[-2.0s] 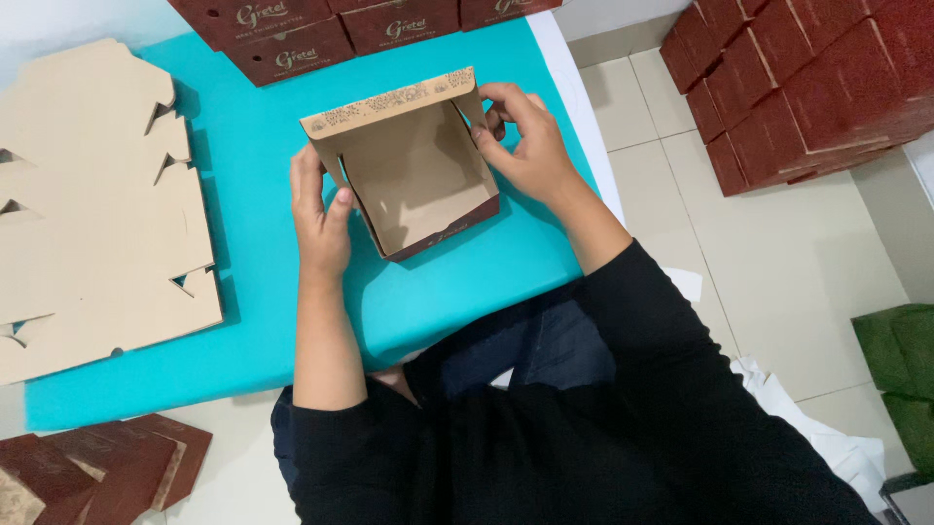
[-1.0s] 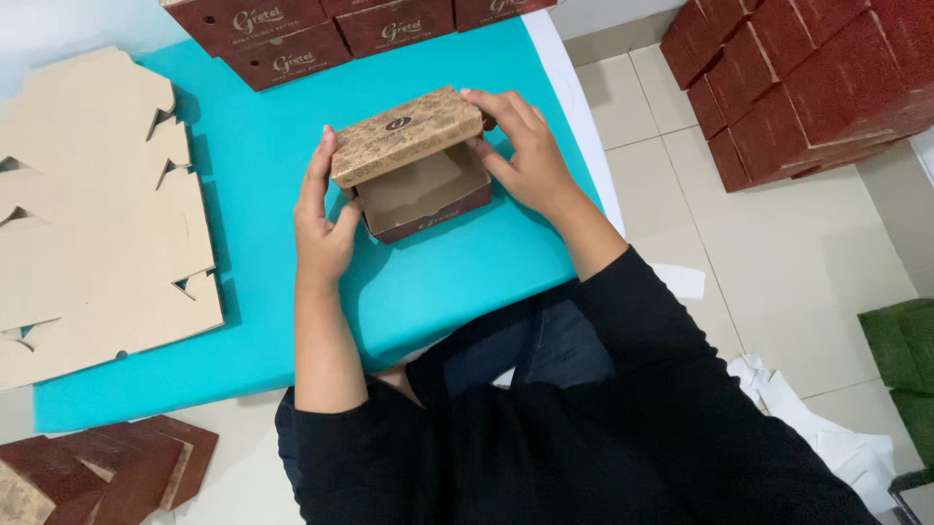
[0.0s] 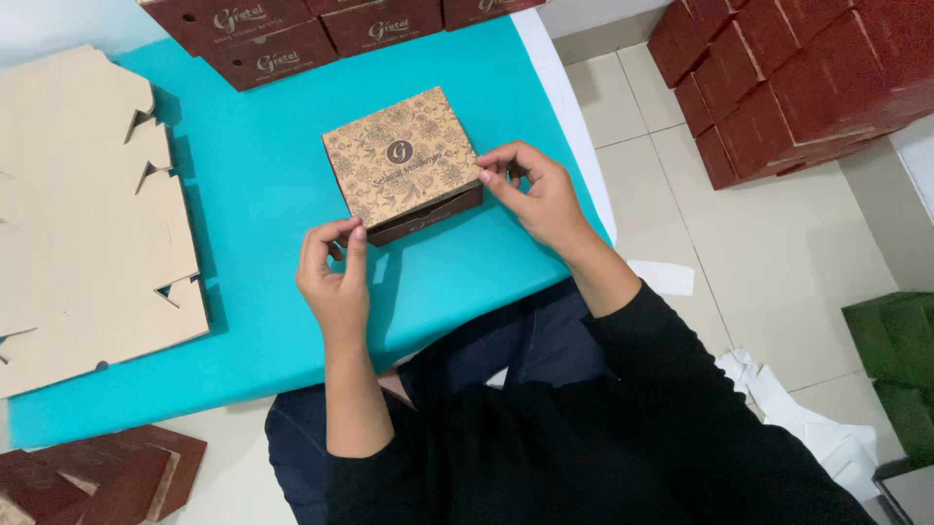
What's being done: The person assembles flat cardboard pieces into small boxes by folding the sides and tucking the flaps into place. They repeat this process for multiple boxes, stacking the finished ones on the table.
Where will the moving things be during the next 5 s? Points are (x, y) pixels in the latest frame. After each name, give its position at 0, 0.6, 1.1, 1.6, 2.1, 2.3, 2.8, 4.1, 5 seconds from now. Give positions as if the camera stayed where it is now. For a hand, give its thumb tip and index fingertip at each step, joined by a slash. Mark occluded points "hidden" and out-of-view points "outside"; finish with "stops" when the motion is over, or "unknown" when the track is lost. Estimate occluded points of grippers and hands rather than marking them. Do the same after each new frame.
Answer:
maroon box with patterned tan lid: (403, 165) (401, 165) (401, 165) (386, 155) (406, 166) (409, 165) (306, 37) outside outside
die-cut tan and maroon cardboard blank: (80, 223) (80, 223) (80, 223) (80, 223) (80, 223) (80, 223) (80, 223) (80, 223) (58, 236)
left hand: (362, 225)/(357, 223) (361, 227)/(357, 217) (390, 231)/(367, 204) (370, 230)/(359, 205) (361, 198)/(352, 162) (381, 235)/(371, 188) (288, 132)/(267, 96) outside (180, 337)/(171, 303)
right hand: (481, 177)/(479, 161) (478, 183)/(475, 174) (469, 200)/(472, 181) (462, 201)/(462, 177) (486, 196)/(475, 155) (484, 198)/(470, 150) (492, 188)/(504, 129) (490, 185)/(492, 140) (488, 193)/(489, 145)

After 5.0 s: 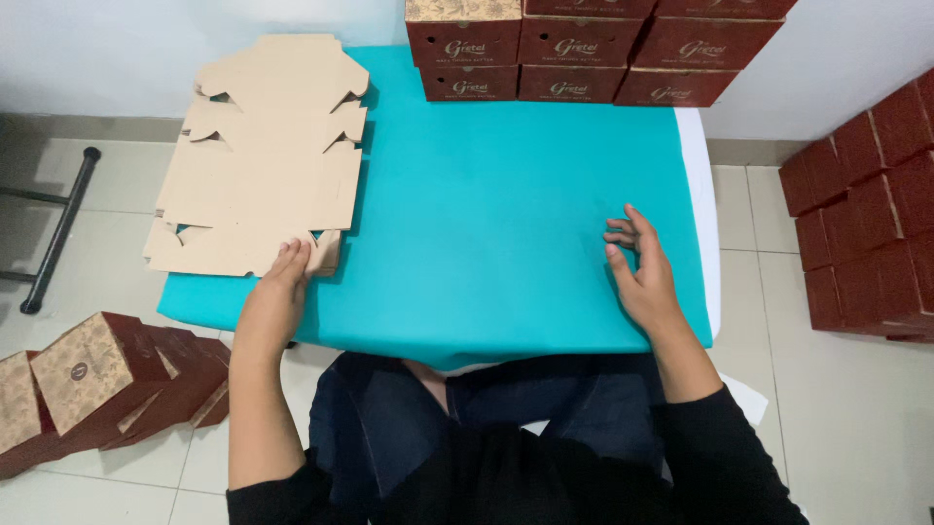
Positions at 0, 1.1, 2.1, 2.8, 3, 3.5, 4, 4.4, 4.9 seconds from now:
die-cut tan and maroon cardboard blank: (266, 163) (267, 149) (448, 307) (577, 273) (577, 264) (570, 224) (566, 218) (567, 218) (571, 225)
left hand: (306, 275)/(310, 245) (212, 233)/(213, 260) (531, 423)/(538, 413) (511, 400)/(539, 352) (502, 374)/(524, 344) (490, 310)/(487, 300) (564, 358)/(543, 296) (515, 363)/(495, 300) (509, 357)/(496, 301)
right hand: (611, 248)/(628, 208) (607, 248)/(626, 210) (522, 216)/(505, 203) (643, 211)/(627, 192) (651, 221)/(683, 182) (595, 303)/(595, 295) (534, 332)/(540, 294) (573, 352)/(587, 297) (561, 322)/(568, 276)

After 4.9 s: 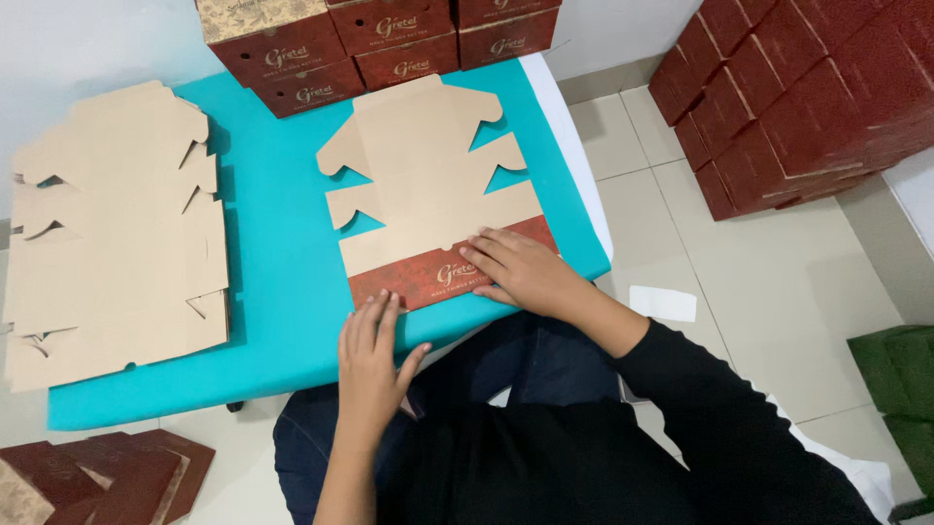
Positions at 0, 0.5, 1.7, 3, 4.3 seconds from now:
die-cut tan and maroon cardboard blank: (432, 201) (434, 240) (439, 249) (445, 231) (467, 125)
left hand: (429, 345)/(397, 296) (396, 305)/(312, 275) (396, 314)/(338, 277) (456, 348)/(430, 295) (368, 364)/(342, 332)
right hand: (472, 294)/(464, 248) (470, 246)/(485, 241) (462, 259)/(460, 204) (472, 296)/(460, 258) (558, 236)/(519, 224)

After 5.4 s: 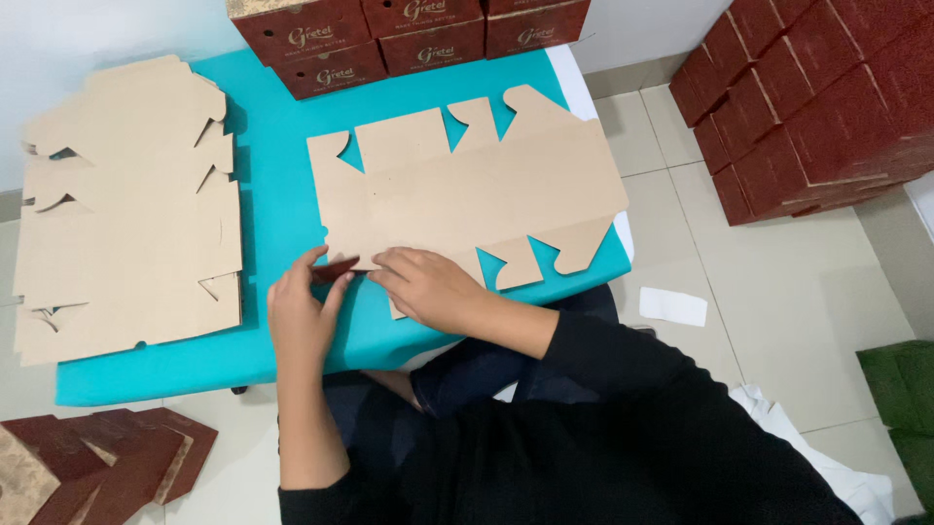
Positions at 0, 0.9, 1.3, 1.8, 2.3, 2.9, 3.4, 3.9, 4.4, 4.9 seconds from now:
die-cut tan and maroon cardboard blank: (460, 201) (459, 201) (459, 198) (461, 191) (460, 185) (459, 185) (458, 182) (459, 182) (457, 185) (439, 186)
left hand: (350, 278)/(325, 250) (330, 276)/(336, 254) (371, 290)/(377, 264) (417, 285)/(396, 254) (426, 289)/(395, 254) (481, 283)/(454, 242) (511, 283)/(485, 237) (514, 282)/(483, 241) (520, 288)/(486, 243) (536, 293)/(498, 242)
right hand: (387, 290)/(372, 272) (399, 299)/(384, 267) (457, 298)/(443, 270) (440, 243)/(432, 234) (485, 255)/(473, 242) (535, 269)/(515, 243) (508, 222)/(500, 209) (513, 257)/(502, 239) (533, 276)/(521, 246) (545, 239)/(538, 234)

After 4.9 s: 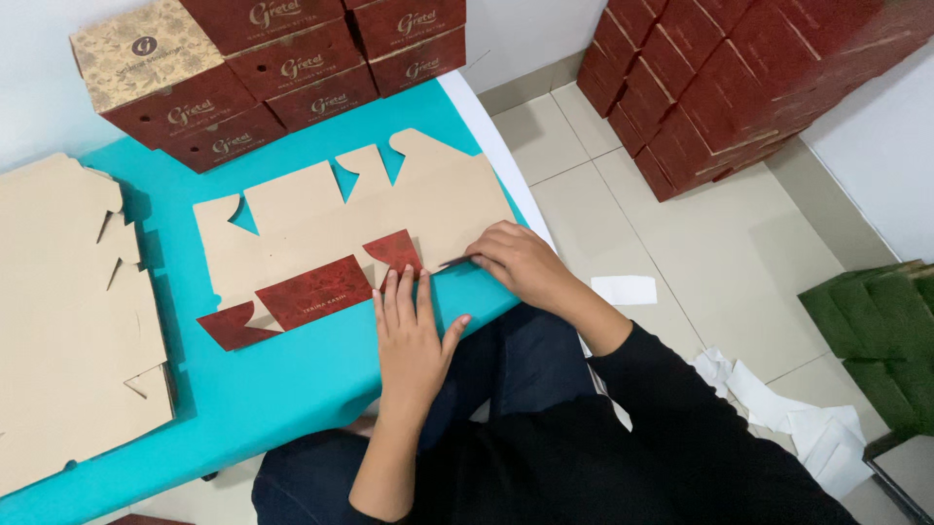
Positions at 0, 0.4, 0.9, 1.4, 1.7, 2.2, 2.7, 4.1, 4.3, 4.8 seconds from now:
die-cut tan and maroon cardboard blank: (355, 230) (355, 232) (353, 232) (369, 260) (374, 264) (326, 230) (377, 237) (378, 226) (376, 228) (387, 256)
left hand: (471, 315)/(425, 273) (477, 309)/(436, 269) (479, 314)/(435, 268) (467, 365)/(428, 329) (452, 346)/(431, 333) (376, 352)/(373, 342) (364, 346)/(369, 310) (399, 370)/(379, 339) (398, 369)/(377, 338) (385, 396)/(400, 378)
right hand: (473, 259)/(466, 255) (451, 276)/(436, 260) (497, 263)/(488, 247) (514, 234)/(491, 223) (399, 210)/(399, 172) (398, 180)/(399, 174) (440, 212)/(436, 176) (441, 367)/(406, 353) (456, 347)/(421, 333) (473, 379)/(435, 337)

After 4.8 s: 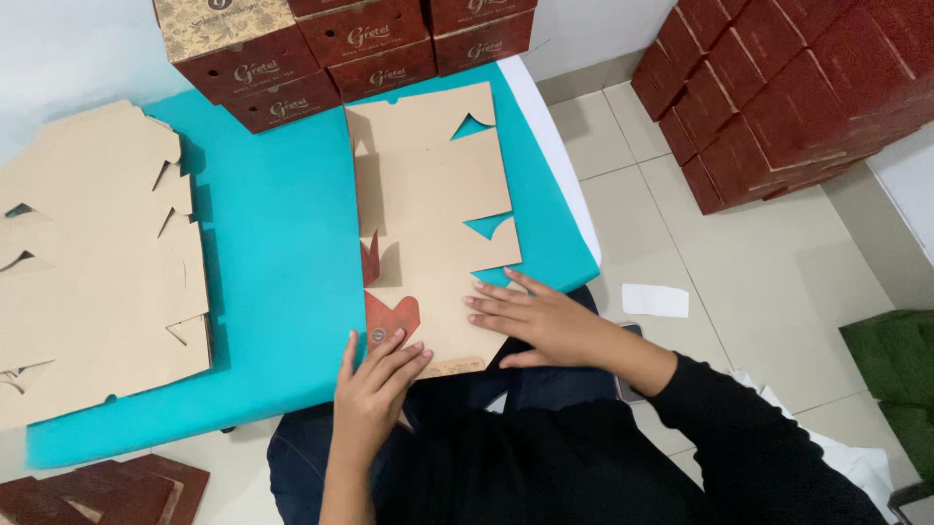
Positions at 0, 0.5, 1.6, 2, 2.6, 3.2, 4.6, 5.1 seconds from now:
die-cut tan and maroon cardboard blank: (430, 233) (441, 246) (441, 218) (440, 210) (440, 209) (440, 206) (431, 219) (432, 219)
left hand: (413, 372)/(430, 355) (316, 342)/(326, 310) (331, 307)/(323, 271) (329, 309)/(314, 271) (380, 318)/(383, 284) (410, 309)/(388, 282) (417, 310)/(390, 275) (473, 302)/(433, 258)
right hand: (500, 366)/(468, 319) (432, 379)/(425, 364) (360, 339)/(348, 305) (386, 318)/(383, 291) (433, 342)/(410, 300) (405, 248)/(407, 235) (497, 248)/(489, 230) (458, 284)/(444, 268)

